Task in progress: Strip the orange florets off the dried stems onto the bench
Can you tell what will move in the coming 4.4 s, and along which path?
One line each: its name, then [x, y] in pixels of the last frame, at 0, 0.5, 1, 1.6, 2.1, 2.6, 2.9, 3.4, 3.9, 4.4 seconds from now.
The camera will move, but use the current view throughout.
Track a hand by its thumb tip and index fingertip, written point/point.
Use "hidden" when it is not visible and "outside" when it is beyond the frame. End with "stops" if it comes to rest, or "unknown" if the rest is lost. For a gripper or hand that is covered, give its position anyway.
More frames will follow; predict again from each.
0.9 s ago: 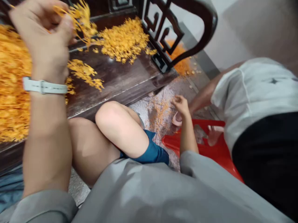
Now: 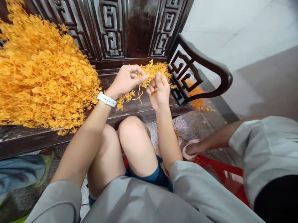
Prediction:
orange branching stem with florets: [139, 87] [128, 77] [130, 81] [135, 93] [134, 80] [136, 80] [144, 84] [140, 87] [129, 79] [133, 84]
left hand: [152, 75]/[143, 79] [135, 77]/[128, 78] [132, 79]/[128, 83] [132, 91]/[131, 93] [133, 84]/[132, 87] [135, 71]/[135, 72] [147, 79]/[145, 77] [139, 81]/[139, 81] [127, 73]/[128, 74] [133, 78]/[135, 79]
right hand: [158, 69]/[150, 74] [167, 82]/[165, 92] [147, 83]/[144, 90] [149, 85]/[147, 94] [161, 114]/[161, 118] unknown

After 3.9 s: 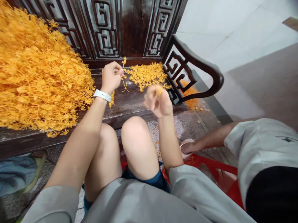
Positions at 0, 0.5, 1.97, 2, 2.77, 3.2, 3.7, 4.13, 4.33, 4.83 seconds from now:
orange branching stem with florets: [122, 78] [126, 84] [123, 90] [124, 88] [105, 61] [121, 66] [123, 72] [124, 73] [124, 72] [130, 69]
left hand: [121, 72]/[122, 73] [127, 78]/[128, 78] [121, 85]/[123, 85] [121, 83]/[123, 84] [103, 57]/[103, 57] [125, 59]/[123, 65] [129, 74]/[128, 74] [126, 78]/[123, 79] [126, 79]/[122, 80] [129, 69]/[126, 78]
right hand: [148, 101]/[145, 103] [142, 87]/[140, 93] [155, 149]/[154, 145] [155, 130]/[154, 131] [134, 64]/[127, 72] [118, 46]/[127, 51] [135, 63]/[142, 72] unknown

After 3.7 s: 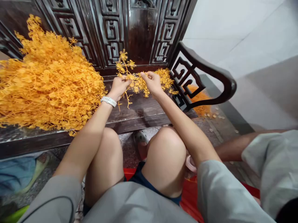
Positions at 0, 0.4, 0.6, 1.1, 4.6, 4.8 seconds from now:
orange branching stem with florets: [127, 79] [128, 79] [128, 79] [133, 77] hidden [123, 95]
left hand: [133, 81]/[131, 81] [130, 85]/[127, 85] [130, 85]/[126, 86] [132, 76]/[129, 84] unknown

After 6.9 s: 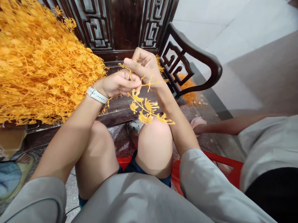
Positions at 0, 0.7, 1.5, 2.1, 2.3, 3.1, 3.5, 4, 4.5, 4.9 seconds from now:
orange branching stem with florets: [140, 96] [112, 54] [128, 62] [120, 64] [115, 63] [138, 81] [147, 85] [136, 93] [108, 55] [124, 53]
left hand: [142, 79]/[134, 83] [105, 41]/[110, 52] [133, 56]/[131, 63] [112, 44]/[109, 53] [112, 45]/[112, 57] [140, 71]/[143, 76] [153, 93]/[152, 75] [149, 80]/[133, 84] [114, 42]/[110, 64] [127, 47]/[129, 56]

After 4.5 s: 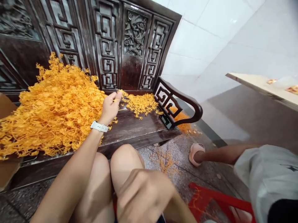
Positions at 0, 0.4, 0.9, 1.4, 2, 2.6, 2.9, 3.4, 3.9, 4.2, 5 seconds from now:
orange branching stem with florets: [119, 99] [131, 99] [139, 107] [135, 114] [121, 108] [119, 122] [131, 124] [128, 121] [131, 122] [130, 122] [142, 118]
left hand: [125, 93]/[119, 104] [134, 97]/[133, 100] [144, 105]/[141, 107] [146, 106]/[141, 108] [128, 99]/[126, 100] [140, 118]/[132, 121] [136, 130]/[131, 131] [139, 128]/[133, 127] [141, 125]/[135, 126] [141, 123]/[136, 124] [154, 114]/[149, 120]
right hand: [142, 120]/[137, 121] [150, 118]/[139, 120] [149, 106]/[149, 109] [142, 107]/[141, 110] [124, 141]/[122, 148] [149, 115]/[147, 114] [133, 124]/[136, 122] [137, 118]/[140, 123] [139, 112]/[143, 121] [140, 111]/[143, 119] [144, 111]/[141, 112]

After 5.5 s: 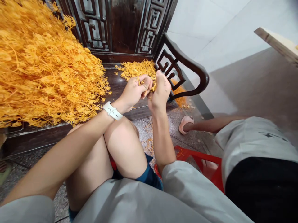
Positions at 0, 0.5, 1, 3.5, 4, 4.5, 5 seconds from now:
orange branching stem with florets: [142, 85] [140, 83] [141, 90] [128, 105] [187, 101] hidden hidden
left hand: [158, 74]/[147, 87] [152, 77]/[139, 87] [150, 73]/[136, 85] [155, 109]/[170, 98] [150, 110]/[160, 90] [104, 74]/[103, 72] [64, 90]/[55, 79]
right hand: [158, 73]/[147, 80] [152, 66]/[148, 80] [160, 69]/[149, 80] [142, 94]/[139, 88] [171, 103]/[167, 107] [154, 123]/[152, 116] [85, 93]/[82, 88]

